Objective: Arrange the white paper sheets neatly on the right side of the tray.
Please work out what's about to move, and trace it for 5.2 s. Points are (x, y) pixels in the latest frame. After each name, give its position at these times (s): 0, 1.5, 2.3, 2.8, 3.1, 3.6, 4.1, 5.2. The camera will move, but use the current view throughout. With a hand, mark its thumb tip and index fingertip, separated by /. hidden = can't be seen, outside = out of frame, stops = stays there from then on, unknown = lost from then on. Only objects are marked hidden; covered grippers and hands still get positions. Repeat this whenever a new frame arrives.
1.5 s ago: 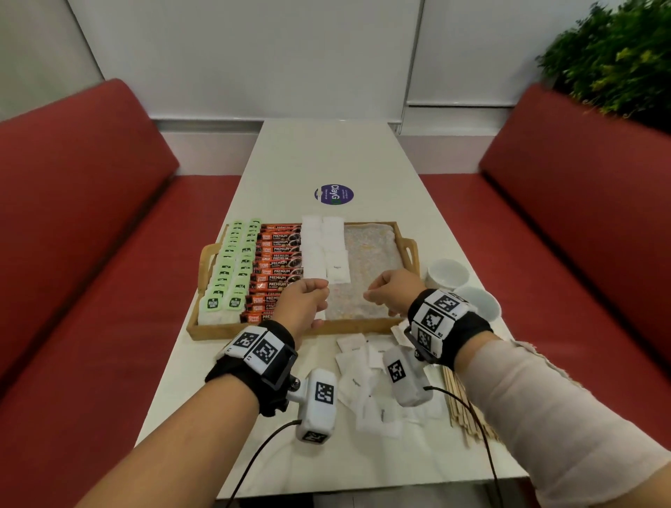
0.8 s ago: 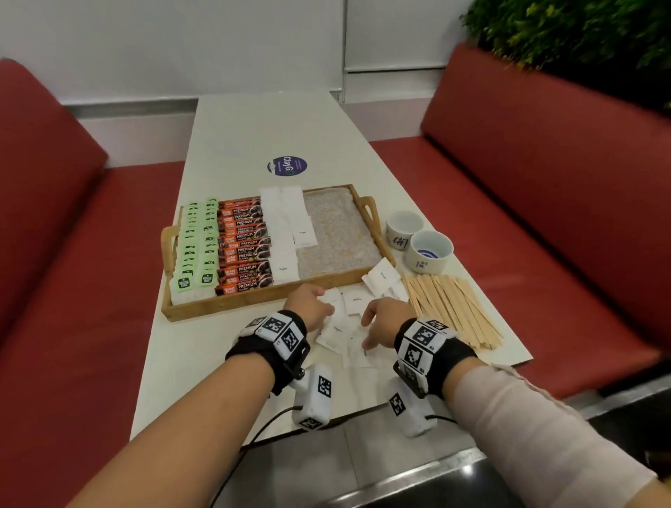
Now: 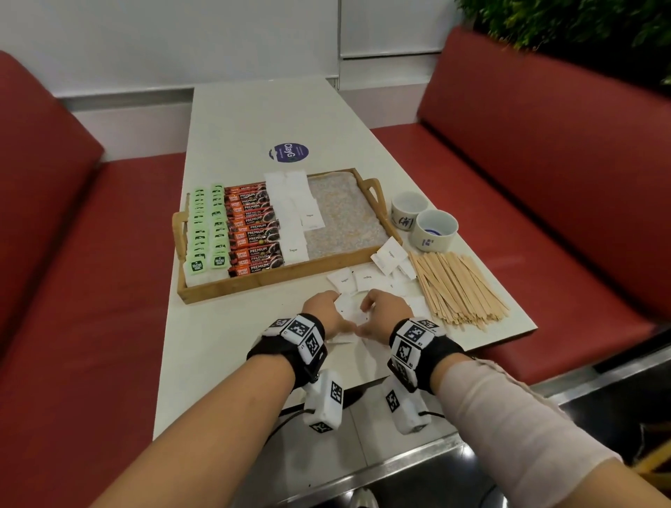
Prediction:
bunch of white paper packets: (351, 309) (332, 317) (322, 291) (333, 288) (329, 285) (319, 287) (314, 277) (320, 247)
white paper packet: hidden hidden hidden hidden hidden (335, 266) (335, 246) (337, 232)
left hand: (357, 324)/(337, 299) (340, 315)/(326, 310) (323, 289)/(318, 278) (344, 279)/(344, 268) (340, 278)/(340, 269) (321, 279)/(320, 276) (315, 269)/(318, 260) (333, 246)/(326, 233)
right hand: (355, 331)/(363, 310) (357, 322)/(364, 304) (367, 259)/(361, 250) (344, 257)/(350, 250) (334, 261)/(337, 269) (340, 259)/(334, 261) (338, 240)/(340, 248) (329, 221)/(331, 217)

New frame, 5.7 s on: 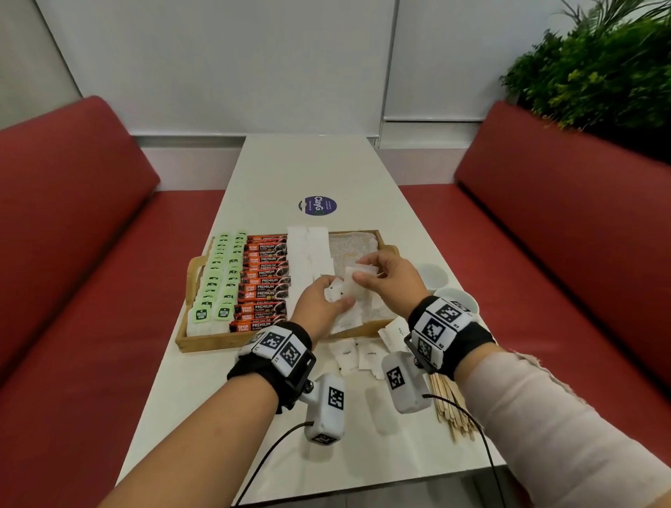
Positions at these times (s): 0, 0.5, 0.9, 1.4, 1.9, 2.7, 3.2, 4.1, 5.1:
bunch of white paper packets: (340, 295) (324, 271) (297, 248) (291, 253) (294, 259) (293, 264) (284, 258) (286, 264) (283, 258)
white paper packet: (359, 280) (358, 252) (342, 270) (324, 280) (324, 282) (324, 282) hidden hidden hidden
white paper packet: hidden hidden hidden hidden hidden (325, 244) (328, 285) (326, 289) (321, 288)
left hand: (354, 296)/(345, 282) (329, 265)/(321, 253) (302, 244)/(293, 234) (294, 243)/(286, 235) (299, 247)/(287, 242) (302, 258)/(291, 251) (289, 254)/(280, 245) (276, 262)/(282, 253) (286, 252)/(289, 245)
right hand: (353, 273)/(357, 265) (369, 254)/(373, 262) (351, 274)/(351, 265) (334, 283)/(334, 273) (328, 255)/(334, 254) (338, 240)/(332, 238) (337, 274)/(335, 271) (329, 275)/(332, 273) (305, 268)/(312, 265)

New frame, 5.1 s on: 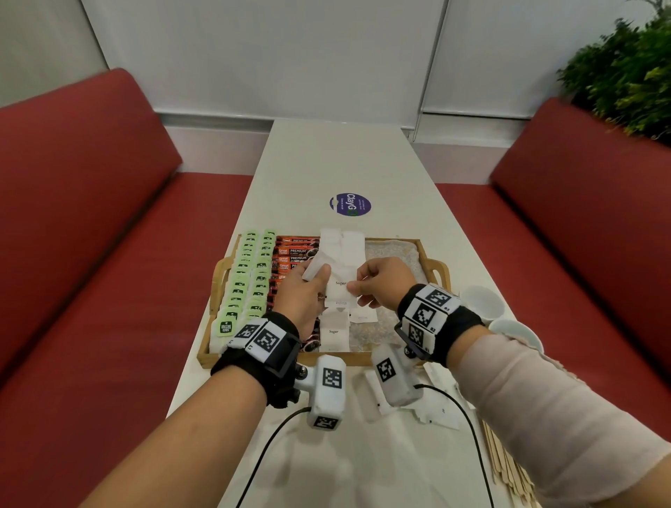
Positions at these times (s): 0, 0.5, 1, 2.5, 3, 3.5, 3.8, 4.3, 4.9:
bunch of white paper packets: (323, 272) (323, 270) (320, 265) (328, 271) (328, 270) (329, 271) (334, 274) (362, 287) (366, 331)
white paper packet: (342, 287) (352, 283) (369, 301) (364, 313) hidden hidden hidden hidden hidden
white paper packet: hidden hidden hidden (367, 276) (365, 312) (362, 318) (364, 322) (364, 322) hidden
left hand: (327, 267)/(330, 258) (332, 268)/(327, 260) (319, 258)/(312, 252) (317, 259)/(316, 257) (317, 256)/(317, 255) (318, 259)/(319, 258) (328, 263)/(322, 261) (358, 283)/(345, 276) (354, 315)/(351, 308)
right hand: (346, 286)/(356, 284) (357, 269)/(366, 274) (381, 296)/(381, 289) (377, 279)/(378, 280) (377, 312)/(382, 309) (375, 317)/(378, 311) (373, 300)/(379, 306) (370, 292)/(377, 295) (375, 327)/(380, 323)

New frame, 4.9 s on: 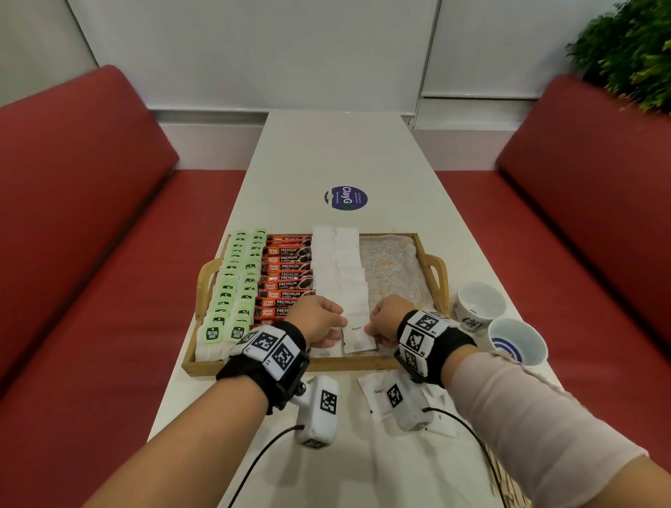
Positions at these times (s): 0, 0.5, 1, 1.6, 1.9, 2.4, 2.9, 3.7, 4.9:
small stack of white paper packets: (375, 395) (375, 395) (375, 395) (389, 409) (382, 412) (368, 385) (357, 371) (348, 356) (324, 315)
white paper packet: hidden hidden hidden hidden hidden hidden hidden (372, 340) (362, 310)
left hand: (344, 318)/(342, 311) (347, 319)/(346, 314) (368, 360)/(369, 356) (376, 393)/(374, 397) (373, 406)/(369, 398) (358, 380)/(358, 371) (347, 356)/(353, 353) (328, 343)/(350, 339) (314, 296)/(327, 290)
right hand: (369, 329)/(373, 324) (368, 321)/(378, 324) (411, 349)/(412, 350) (412, 398)/(397, 391) (401, 400)/(380, 390) (393, 396)/(389, 380) (378, 366)/(384, 346) (393, 325)/(382, 326) (371, 307)/(377, 315)

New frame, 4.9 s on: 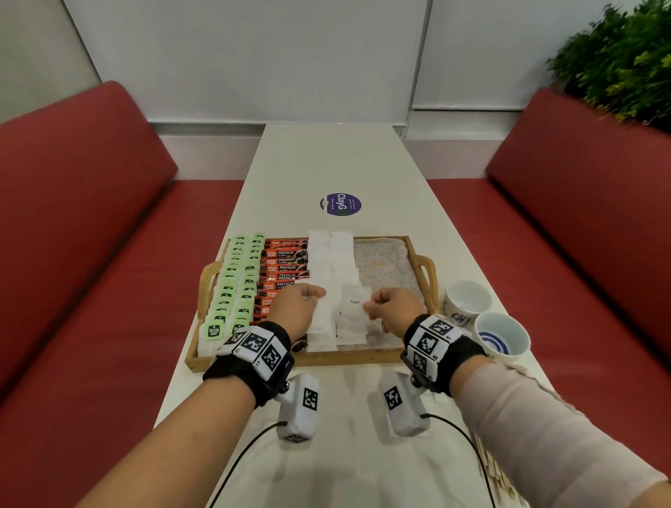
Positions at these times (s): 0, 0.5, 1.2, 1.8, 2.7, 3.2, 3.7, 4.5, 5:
small stack of white paper packets: (320, 311) (309, 299) (328, 309) (334, 311) (300, 305) (312, 315) (317, 318) (360, 334) hidden
white paper packet: (355, 305) (349, 327) (353, 333) (353, 333) hidden hidden hidden hidden hidden
white paper packet: hidden hidden hidden (363, 282) (349, 325) (350, 330) stops
few white paper packets: (443, 388) (443, 388) (443, 388) (443, 388) (443, 388) (443, 388) (443, 388) (443, 388) (428, 402)
left hand: (311, 293)/(323, 289) (301, 295)/(306, 277) (330, 303)/(312, 276) (338, 298)/(326, 277) (301, 292)/(299, 283) (299, 300)/(311, 287) (312, 317)/(320, 309) (362, 337)/(364, 320) (389, 374)/(393, 362)
right hand: (365, 304)/(370, 310) (359, 328)/(366, 332) (355, 302)/(333, 281) (371, 276)/(367, 282) (358, 325)/(365, 325) (358, 332)/(367, 329) (368, 317)/(376, 319) (451, 348)/(432, 346) (432, 398)/(418, 381)

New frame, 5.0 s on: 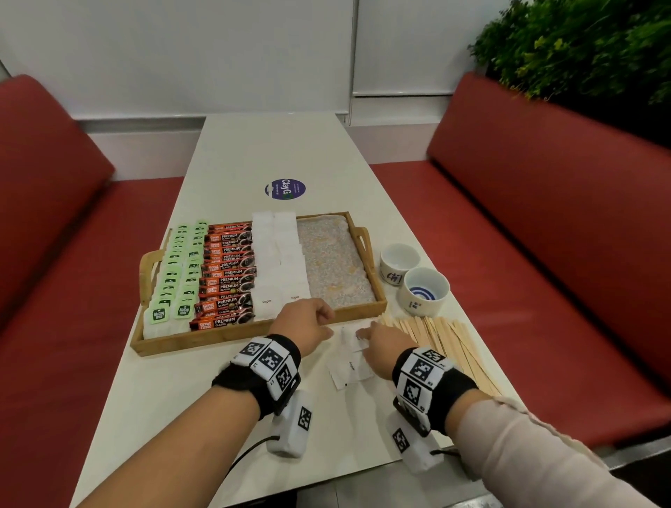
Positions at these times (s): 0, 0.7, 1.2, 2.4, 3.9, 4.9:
few white paper packets: (356, 341) (360, 347) (368, 337) (344, 346) (325, 335) (310, 344)
white paper packet: (349, 370) (349, 370) (349, 370) (349, 370) (343, 391) (343, 406)
left hand: (330, 331)/(333, 319) (357, 364)/(363, 331) (355, 367)/(361, 335) (347, 355)/(326, 328) (334, 338)/(324, 332) (312, 347)/(310, 336)
right hand: (369, 345)/(359, 335) (380, 356)/(383, 336) (400, 336)/(389, 328) (357, 350)/(343, 334) (344, 386)/(350, 359) (339, 387)/(348, 362)

